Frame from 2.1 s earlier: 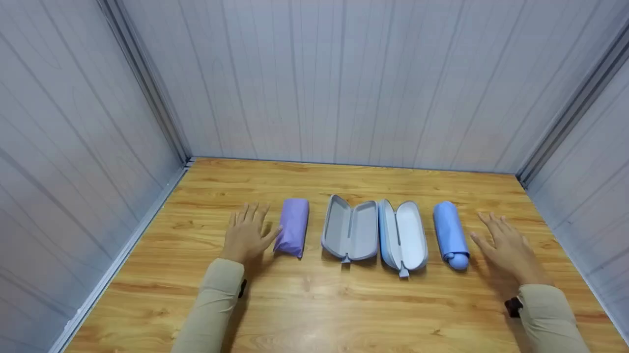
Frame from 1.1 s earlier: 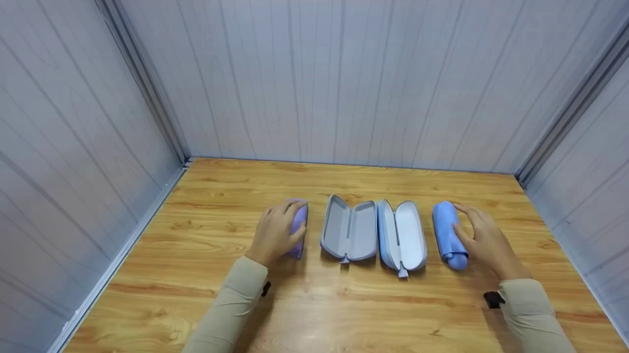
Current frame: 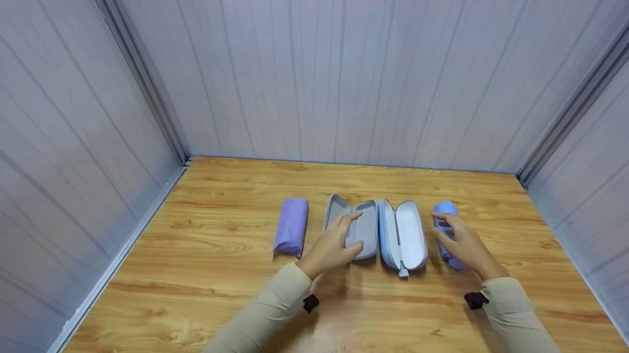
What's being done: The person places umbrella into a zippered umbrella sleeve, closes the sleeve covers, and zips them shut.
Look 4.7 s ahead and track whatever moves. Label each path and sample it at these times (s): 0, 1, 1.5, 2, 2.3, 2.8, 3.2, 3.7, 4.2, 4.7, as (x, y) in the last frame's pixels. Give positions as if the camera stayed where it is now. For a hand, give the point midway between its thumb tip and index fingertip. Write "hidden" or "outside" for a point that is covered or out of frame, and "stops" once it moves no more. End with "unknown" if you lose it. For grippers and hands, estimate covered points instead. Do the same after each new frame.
left hand: (359, 225) (392, 219) (396, 218) (393, 217) (389, 215) (385, 218) (386, 220) stops
right hand: (429, 220) (420, 215) (416, 218) (415, 220) (415, 220) (415, 220) (417, 221) (418, 221) stops

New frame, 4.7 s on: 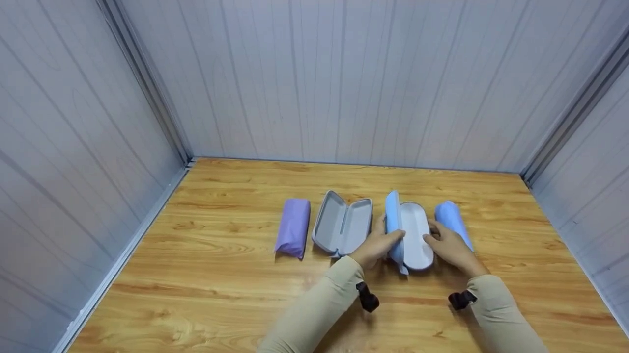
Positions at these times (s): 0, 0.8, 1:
right hand: (423, 225) (451, 214) (452, 218)

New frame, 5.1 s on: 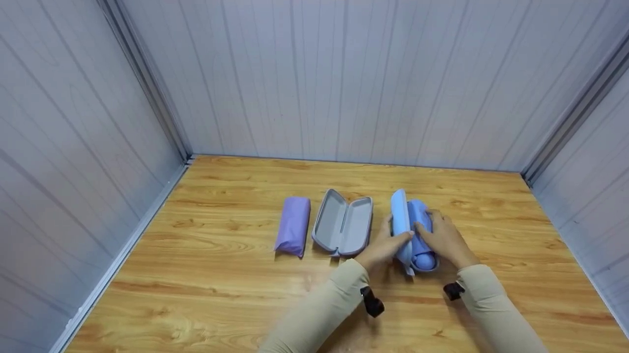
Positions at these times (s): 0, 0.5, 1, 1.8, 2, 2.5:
left hand: (399, 220) (400, 221) (410, 232) (417, 238) stops
right hand: (419, 213) (424, 219) (424, 221) (430, 221) (428, 220) (424, 221)

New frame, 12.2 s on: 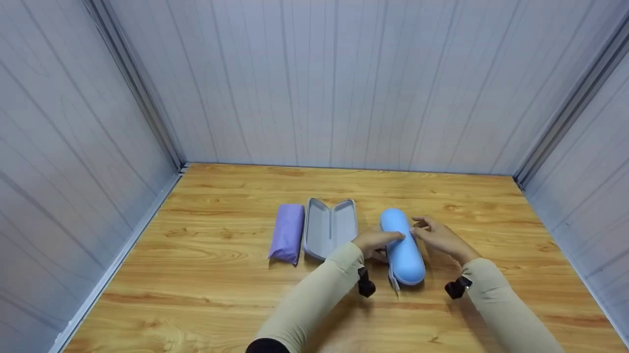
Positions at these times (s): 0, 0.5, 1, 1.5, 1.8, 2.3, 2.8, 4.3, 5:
right hand: (408, 221) (401, 210) (395, 205) (386, 206) (381, 210) (379, 208) (389, 205) (402, 205) (403, 206)

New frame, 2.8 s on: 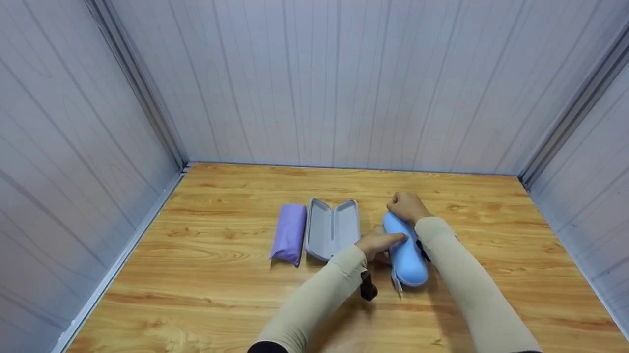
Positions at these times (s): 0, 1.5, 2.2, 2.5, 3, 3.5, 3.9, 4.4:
right hand: (392, 205) (405, 205) (406, 206) (401, 207) (401, 211) (402, 212) stops

